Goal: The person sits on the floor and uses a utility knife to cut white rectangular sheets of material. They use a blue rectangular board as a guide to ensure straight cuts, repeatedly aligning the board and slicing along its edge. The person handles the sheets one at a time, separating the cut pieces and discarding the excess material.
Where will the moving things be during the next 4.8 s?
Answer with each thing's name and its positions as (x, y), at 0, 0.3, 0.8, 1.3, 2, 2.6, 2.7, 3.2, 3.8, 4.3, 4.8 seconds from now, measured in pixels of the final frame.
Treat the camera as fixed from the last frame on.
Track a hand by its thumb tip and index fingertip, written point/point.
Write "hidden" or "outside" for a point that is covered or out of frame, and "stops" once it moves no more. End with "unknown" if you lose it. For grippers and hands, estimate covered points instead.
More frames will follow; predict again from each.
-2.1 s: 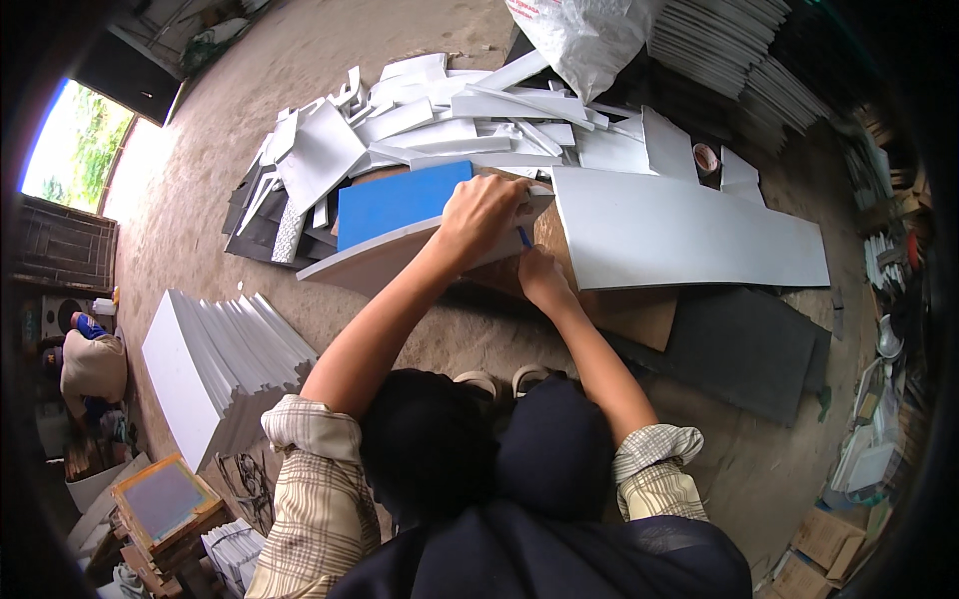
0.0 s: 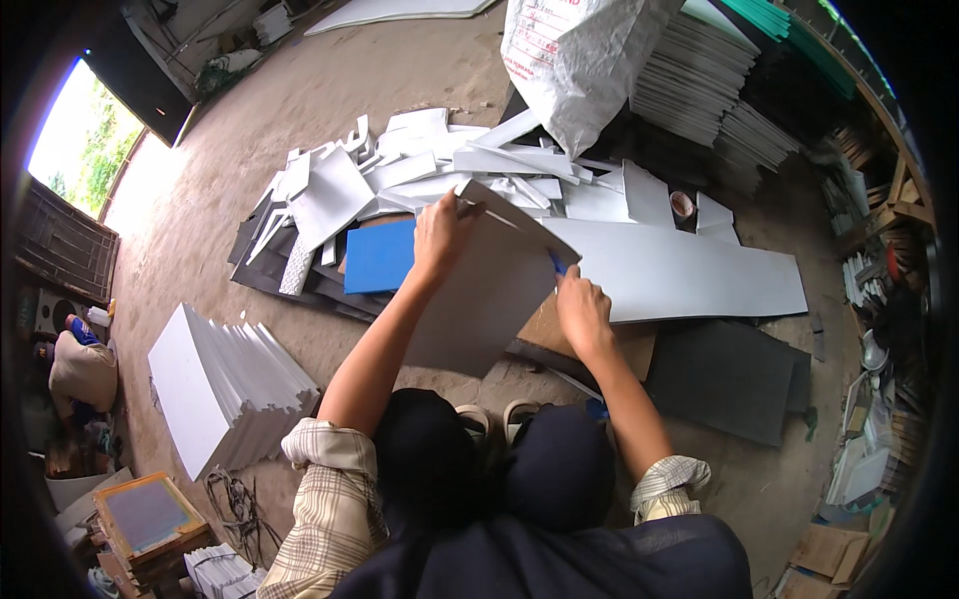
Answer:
blue rectangular board: (381, 256) (381, 256) (381, 256) (390, 260) (375, 202) (475, 275) (471, 273) (462, 274) (464, 276) (464, 276) (467, 301)
blue utility knife: (557, 265) (521, 232) (583, 250) (589, 257) stops
white rectangular sheet: (479, 288) (474, 280) (470, 284) (492, 276) (465, 269) (465, 269) (465, 269) (461, 271) (473, 270) (477, 268) (484, 285)
left hand: (487, 208)/(469, 194) (458, 193)/(439, 184) (388, 232)/(398, 239) (368, 269)/(341, 271) (373, 264)/(364, 260) (412, 297)/(411, 285) (420, 300)/(415, 285) (428, 305)/(421, 282) (428, 308)/(422, 284) (430, 308)/(423, 282) (439, 341)/(427, 317)
right hand: (568, 280)/(574, 283) (530, 242)/(548, 245) (570, 243)/(585, 237) (536, 251)/(536, 248) (484, 224)/(497, 212) (501, 264)/(511, 244) (495, 262)/(507, 242) (492, 267)/(505, 245) (497, 275)/(507, 245) (499, 276)/(508, 248) (499, 296)/(502, 265)

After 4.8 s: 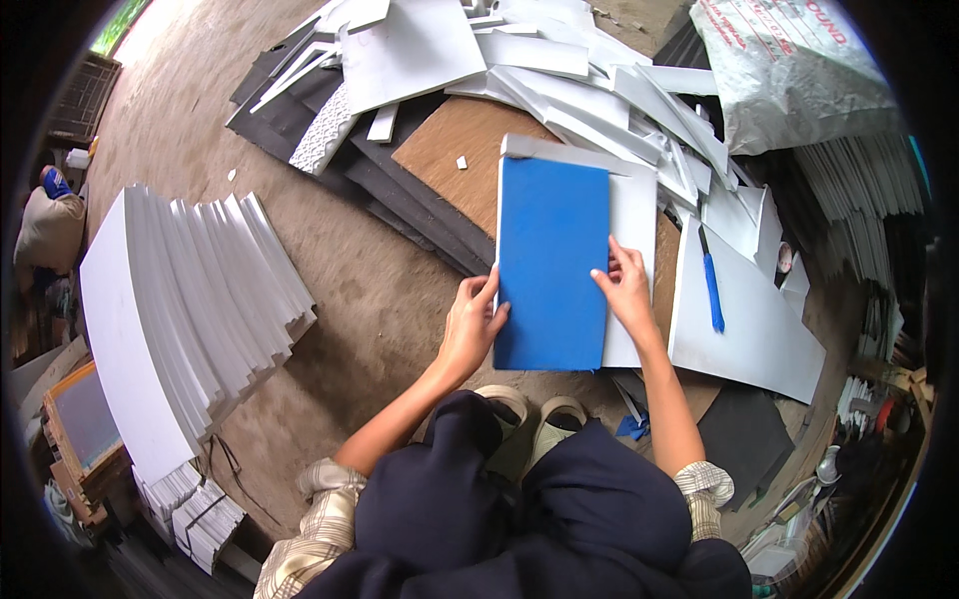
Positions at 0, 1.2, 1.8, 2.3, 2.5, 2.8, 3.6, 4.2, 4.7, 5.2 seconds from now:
blue utility knife: (712, 285) (712, 285) (714, 270) (664, 244) (637, 224) (621, 213) (617, 218) (605, 318) (639, 293) (613, 220)
left hand: (505, 307)/(499, 269) (572, 221)/(576, 178) (555, 302)/(583, 226) (550, 303)/(586, 219) (547, 306)/(582, 215) (556, 318)/(583, 218) (567, 319)/(585, 220) stops
right hand: (594, 272)/(610, 235) (590, 266)/(610, 229) (700, 275)/(712, 265) (652, 225)/(649, 244) (620, 216)/(624, 220) (612, 207)/(620, 207) (607, 205)/(617, 198) (602, 290)/(600, 285) (630, 275)/(634, 272) (604, 194)/(610, 188)

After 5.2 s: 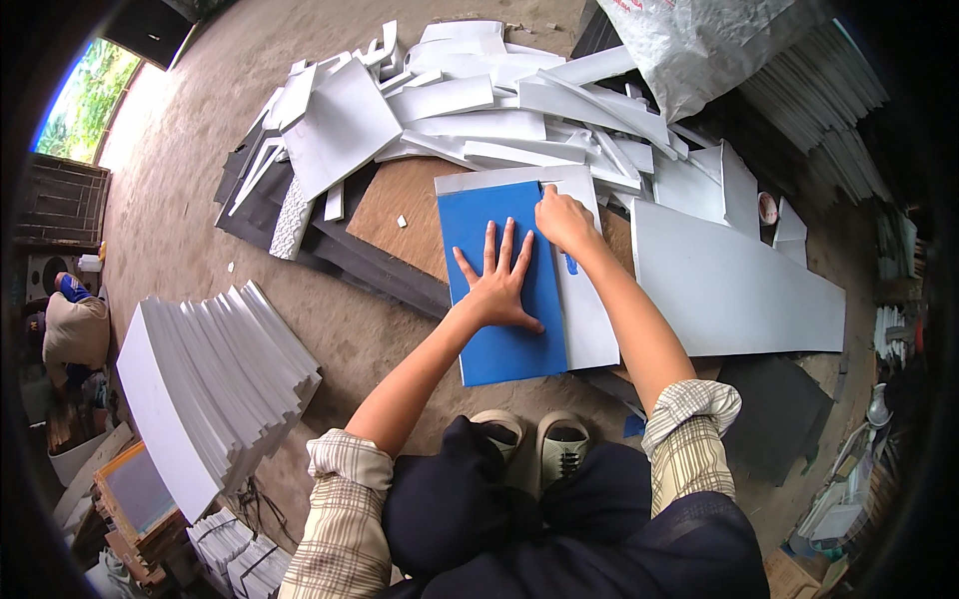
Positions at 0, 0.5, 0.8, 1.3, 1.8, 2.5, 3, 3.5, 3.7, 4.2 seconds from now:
blue rectangular board: (505, 282) (505, 282) (505, 282) (505, 282) (505, 282) (505, 282) (505, 282) (510, 280) (509, 254) (510, 249)
blue utility knife: (557, 232) (577, 323) (584, 387) (565, 233) (557, 239) (554, 232) (577, 351) (581, 366) (581, 344) (579, 356)
white rectangular sheet: (539, 273) (539, 273) (539, 273) (539, 273) (539, 273) (539, 273) (539, 273) (559, 277) (556, 251) (558, 245)
left hand: (536, 333)/(528, 236) (540, 324)/(533, 229) (539, 322)/(530, 226) (541, 326)/(532, 232) (540, 325)/(530, 231) (538, 323)/(529, 231) (535, 315)/(523, 225) (535, 370)/(550, 298) (536, 341)/(548, 272) (536, 327)/(549, 260)
right hand: (546, 209)/(554, 200) (565, 292)/(572, 292) (579, 363)/(578, 354) (551, 204)/(562, 203) (544, 210)/(556, 206) (542, 203)/(550, 198) (565, 327)/(568, 315) (571, 339)/(573, 334) (571, 314)/(572, 311) (576, 326)/(579, 316)

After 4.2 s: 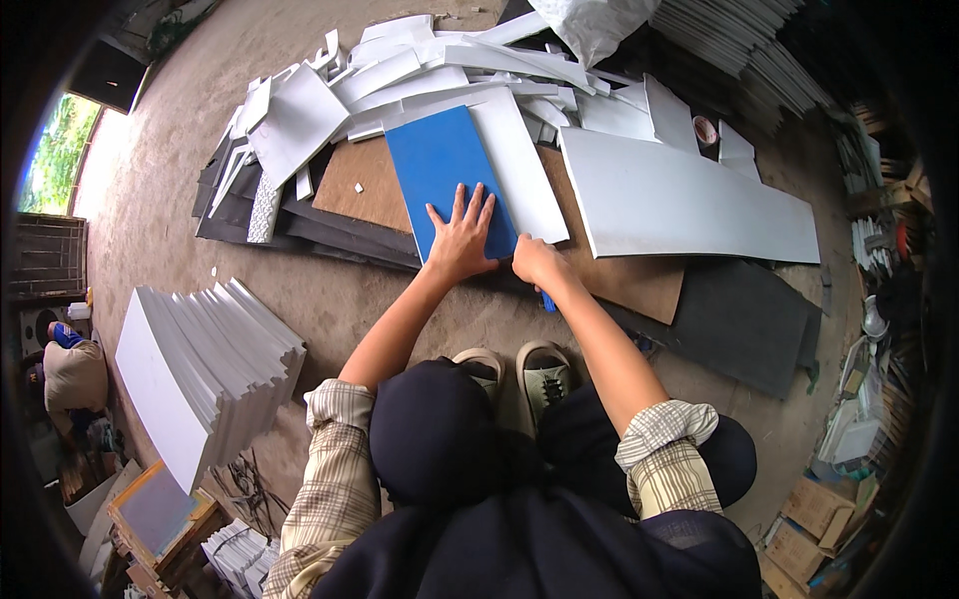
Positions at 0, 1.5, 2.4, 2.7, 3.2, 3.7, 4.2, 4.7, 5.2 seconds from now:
blue rectangular board: (450, 187) (419, 183) (376, 191) stops
blue utility knife: (536, 279) (566, 171) (669, 208) (641, 171) (654, 187) (652, 181) (627, 167) (583, 172) (573, 168)
white rectangular sheet: (491, 177) (486, 159) (523, 169) (487, 175) (528, 177) (541, 181) (526, 200) (486, 209) (496, 209)
left hand: (493, 262)/(490, 197) (474, 267)/(471, 220) (452, 75)/(434, 37) (454, 115)/(461, 71) (536, 115)/(536, 81) (536, 107)/(555, 67) (526, 113)/(537, 66) (470, 123)/(492, 91) (498, 111)/(510, 88)
right hand: (530, 254)/(532, 248) (543, 155)/(561, 148) (642, 192)/(661, 193) (623, 158)/(631, 156) (651, 195)/(648, 170) (649, 198)/(658, 183) (625, 187)/(634, 174) (584, 195)/(594, 186) (579, 195)/(595, 189)

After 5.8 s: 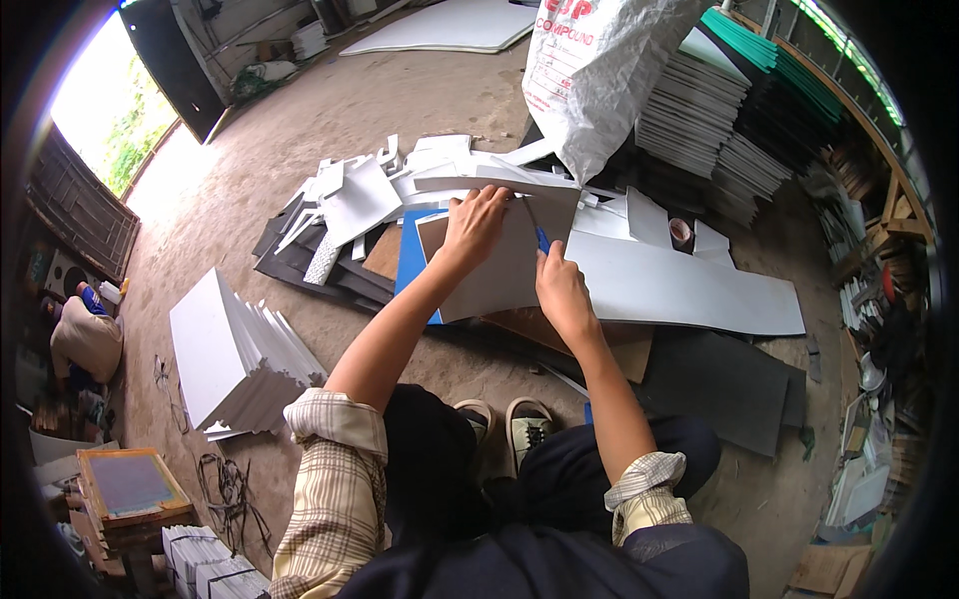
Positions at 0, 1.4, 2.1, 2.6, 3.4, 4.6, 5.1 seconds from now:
blue utility knife: (542, 241) (533, 220) (522, 305) (522, 300) (534, 290) (545, 300) (529, 298)
white rectangular sheet: (491, 267) (495, 268) (481, 264) (482, 268) (501, 253) (456, 237) (375, 197)
left hand: (503, 209)/(507, 198) (516, 219)/(511, 206) (512, 228)/(507, 206) (504, 224)/(499, 203) (530, 221)/(525, 212) (458, 184)/(447, 173) (295, 251)/(282, 240)
right hand: (540, 254)/(553, 257) (536, 240)/(547, 243) (520, 316)/(528, 317) (523, 311)/(533, 311) (536, 302)/(543, 298) (543, 312)/(554, 314) (473, 254)/(479, 244)

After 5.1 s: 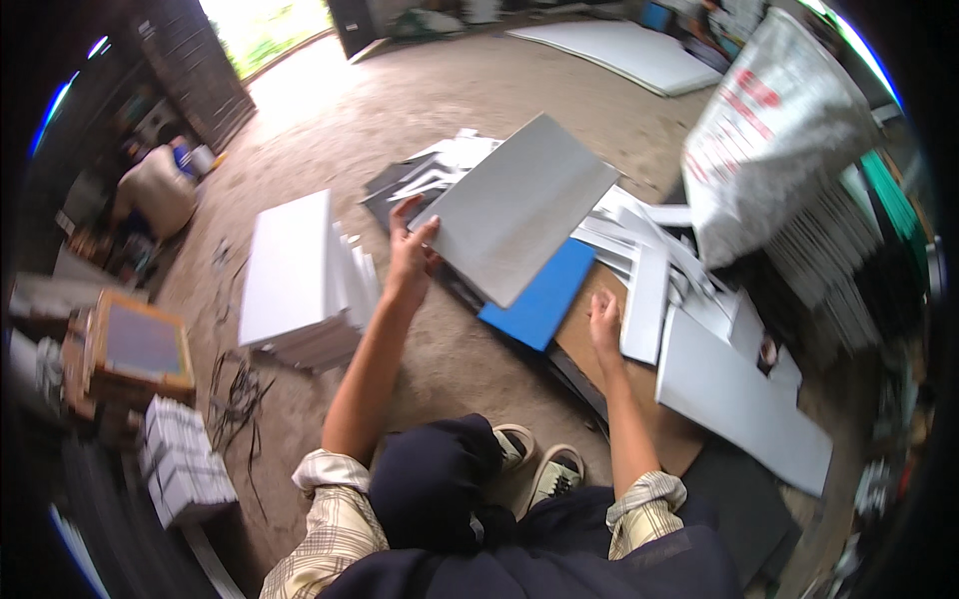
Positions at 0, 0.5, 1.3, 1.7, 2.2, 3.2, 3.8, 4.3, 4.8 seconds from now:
blue rectangular board: (545, 297) (545, 297) (545, 297) (545, 297) (545, 297) (545, 297) (512, 264) (557, 306) (568, 337)
blue utility knife: (609, 364) (596, 357) (596, 357) (613, 351) (696, 385) (687, 364) (631, 337) (679, 358) (677, 383)
white rectangular sheet: (514, 207) (271, 254) (266, 267) stops
white L-shaped offcut: (646, 297) (646, 297) (646, 297) (646, 297) (637, 281) (628, 244) stops
long white sheet: (742, 398) (742, 398) (742, 398) (742, 398) (742, 398) (661, 372) (651, 363) stops
left hand: (419, 225)/(408, 207) (243, 315)/(228, 316) (523, 345)/(519, 322) (574, 322)/(572, 314) (617, 284)/(605, 261) (552, 329)/(553, 291) (462, 281)/(455, 280) (500, 268)/(496, 268) (517, 329)/(518, 308)
right hand: (577, 300)/(584, 291) (296, 276)/(320, 221) (612, 367)/(619, 352) (613, 388)/(625, 364) (683, 415)/(696, 402) (675, 386)/(685, 373) (629, 359)/(641, 343) (667, 363)/(678, 353) (633, 369)/(651, 352)

